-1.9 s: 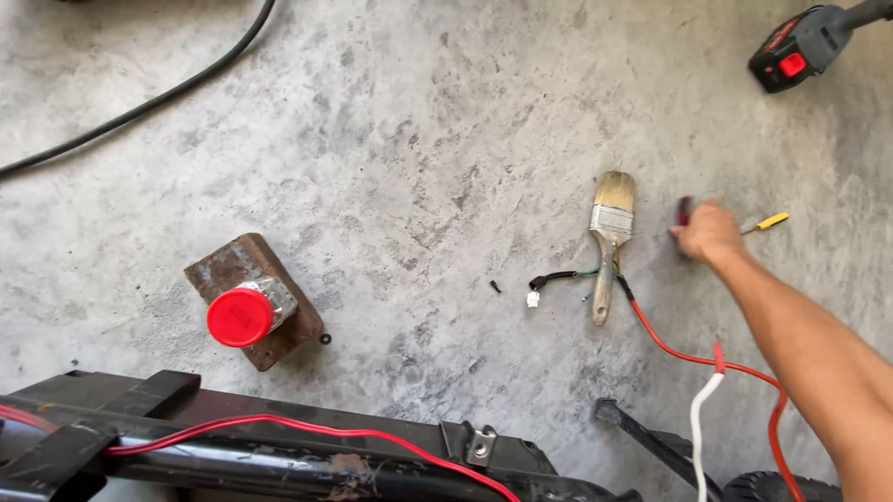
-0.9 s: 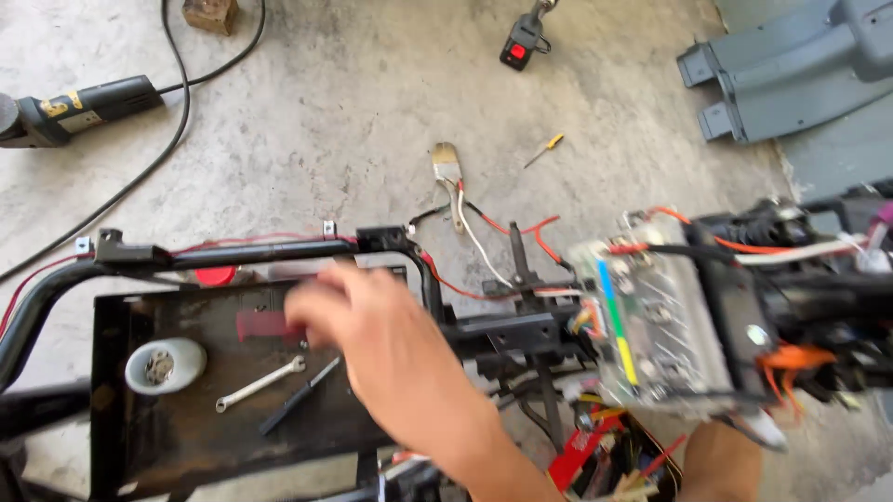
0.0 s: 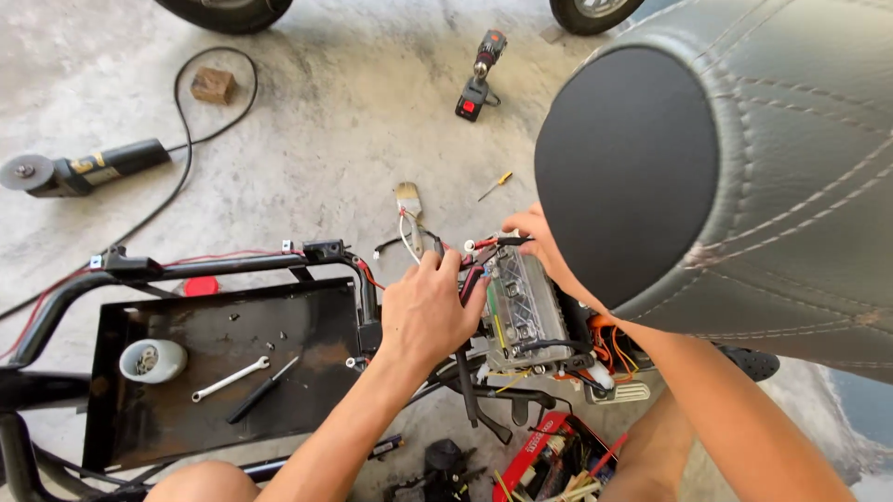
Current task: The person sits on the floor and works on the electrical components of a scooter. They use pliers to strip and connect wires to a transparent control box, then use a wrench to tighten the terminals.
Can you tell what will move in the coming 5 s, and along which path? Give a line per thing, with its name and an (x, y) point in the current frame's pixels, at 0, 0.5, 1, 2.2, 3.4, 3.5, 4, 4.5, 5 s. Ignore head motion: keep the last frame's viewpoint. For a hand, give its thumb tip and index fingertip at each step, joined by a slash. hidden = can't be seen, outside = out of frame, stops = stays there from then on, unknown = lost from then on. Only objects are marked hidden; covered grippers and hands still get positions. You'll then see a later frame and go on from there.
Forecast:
red-handled pliers: (472, 275) (468, 270) (462, 270) (468, 274) (467, 279) (467, 280) (433, 295) (286, 348) (289, 350)
black-sleeved red cable with ring terminal: (491, 243) (490, 242) (485, 244) (487, 245) (492, 246) (494, 246) (493, 235) (504, 250) (523, 234)
left hand: (487, 285)/(457, 272) (484, 279)/(460, 263) (481, 281)/(458, 266) (485, 282)/(458, 276) (484, 283)/(458, 282) (485, 285)/(458, 283) (437, 301)/(405, 288) (285, 370)/(280, 336) (315, 315)/(300, 313)
right hand: (519, 254)/(514, 231) (513, 242)/(506, 235) (503, 242)/(501, 237) (503, 241)/(501, 240) (570, 246)/(571, 248) (569, 244)/(570, 247) (571, 232)/(578, 255) (536, 261)/(545, 232) (533, 239)/(539, 232)

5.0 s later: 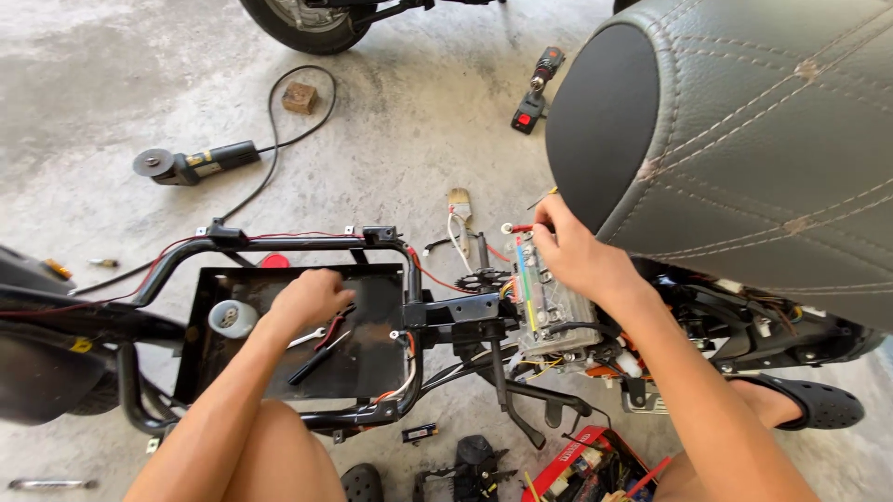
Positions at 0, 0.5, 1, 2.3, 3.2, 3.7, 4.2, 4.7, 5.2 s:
black-sleeved red cable with ring terminal: (526, 227) (518, 234) (513, 235) (518, 245) (502, 234) (498, 236) (497, 238) (496, 239) hidden
left hand: (354, 296)/(343, 295) (501, 226)/(505, 232) (504, 226)/(503, 233) (500, 249)/(500, 246) (490, 230)/(494, 235) (492, 233)/(493, 239) (486, 232)/(491, 237) (490, 230)/(490, 233) (493, 235)/(489, 235)
right hand: (535, 231)/(541, 227) (529, 229)/(532, 228) (529, 230)/(530, 230) (534, 246)/(530, 239) (517, 243)/(530, 256) (531, 239)/(540, 249) (518, 242)/(528, 243) (533, 243)/(542, 237) (518, 246)/(531, 235)

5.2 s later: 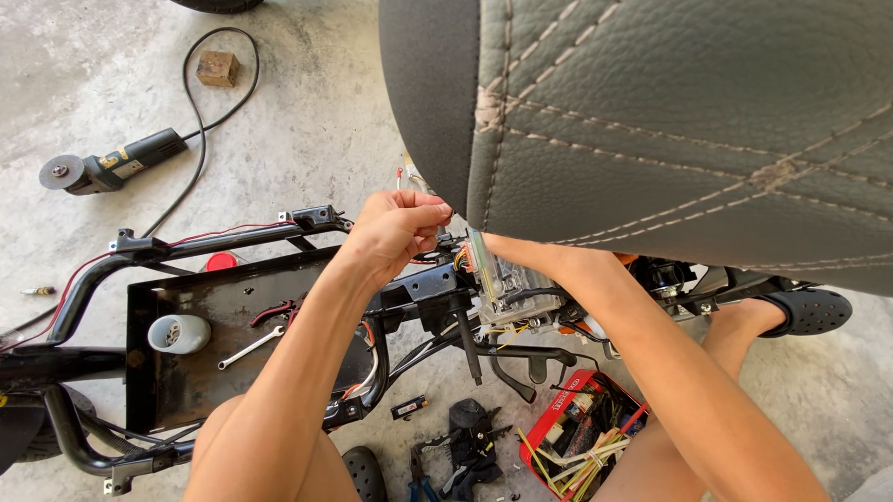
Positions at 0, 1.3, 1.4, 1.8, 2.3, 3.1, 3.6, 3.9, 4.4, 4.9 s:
left hand: (445, 210)/(441, 212) (427, 211)/(443, 200) (429, 202)/(440, 197) (432, 202)/(439, 200) (444, 197)/(448, 195) (459, 196)/(460, 185) (463, 201)/(461, 194) stops
right hand: (473, 220)/(491, 202) (528, 181)/(503, 162) (475, 204)/(484, 175) (486, 206)/(505, 198) (524, 186)/(548, 146) (492, 182)/(497, 170) (491, 180)/(495, 174) (483, 187)/(461, 176) (476, 188)/(469, 188) (480, 190)/(472, 186)

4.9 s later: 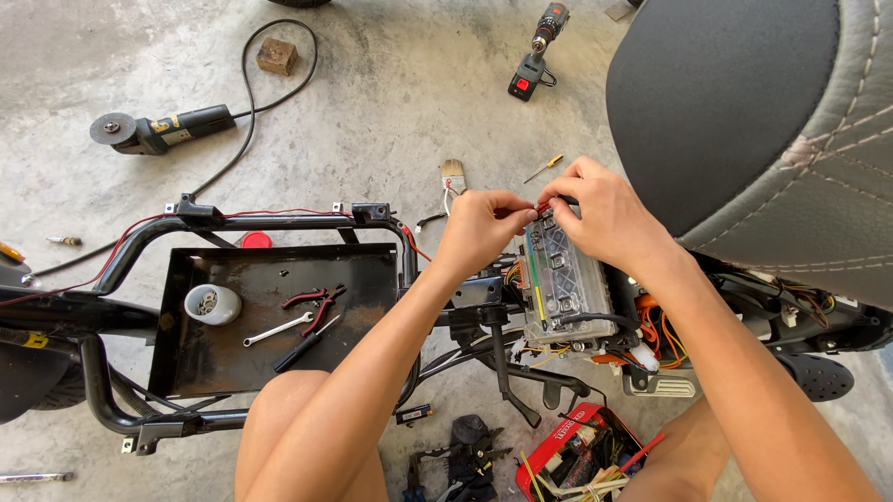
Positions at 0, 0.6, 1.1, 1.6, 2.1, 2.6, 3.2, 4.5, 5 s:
left hand: (529, 213)/(531, 207) (529, 218)/(533, 209) (538, 227)/(531, 227) (538, 229)/(533, 225) (537, 224)/(528, 229) (538, 225)/(532, 227) (541, 222)/(532, 228) (533, 221)/(533, 215) (537, 216)/(543, 207)
right hand: (555, 205)/(546, 200) (559, 210)/(549, 203) (553, 220)/(549, 214) (547, 223)/(546, 216) (545, 223)/(546, 216) (542, 219)/(544, 216) (566, 202)/(565, 192) (569, 213)/(553, 204) (574, 208)/(576, 210)

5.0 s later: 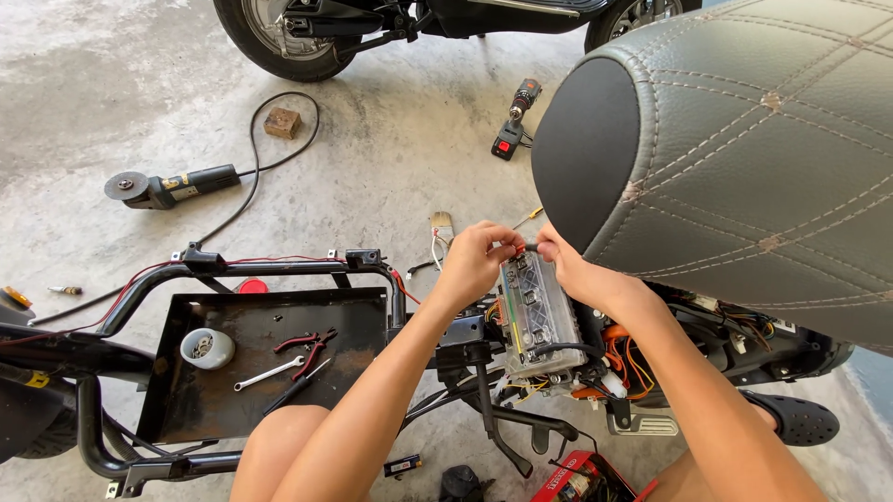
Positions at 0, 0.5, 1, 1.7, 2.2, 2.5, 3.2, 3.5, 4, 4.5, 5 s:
left hand: (513, 250)/(518, 243) (512, 243)/(517, 237) (511, 240)/(514, 232) (509, 243)/(517, 237) (513, 249)/(505, 259) (510, 254)/(507, 250) (512, 251)/(500, 261) (506, 253)/(503, 250) stops
right hand: (544, 242)/(546, 244) (536, 234)/(537, 230) (539, 236)/(534, 231) (529, 236)/(531, 233) (528, 243)/(525, 235) (523, 240)/(529, 231) (515, 242)/(515, 237) (513, 237)/(518, 233) (516, 240)/(517, 236) (554, 231)/(546, 231) (554, 244)/(540, 231)

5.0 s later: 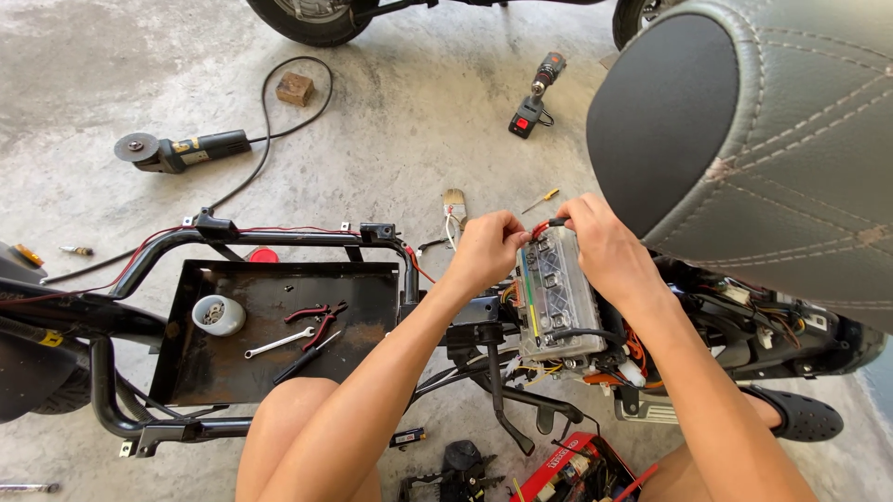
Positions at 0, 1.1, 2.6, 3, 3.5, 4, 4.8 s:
black-sleeved red cable with ring terminal: (543, 226) hidden hidden hidden hidden hidden (524, 228)
left hand: (528, 235)/(519, 238) (575, 246)/(581, 228) (484, 207)/(501, 176) (487, 211)/(507, 181) (542, 215)/(569, 187) (529, 224)/(524, 216) (493, 227)/(500, 214)
right hand: (578, 231)/(564, 217) (778, 396)/(757, 369) (787, 397)/(758, 374) (779, 394)/(752, 376) (786, 395)/(759, 374) (754, 364)/(758, 321) (537, 229)/(538, 221)

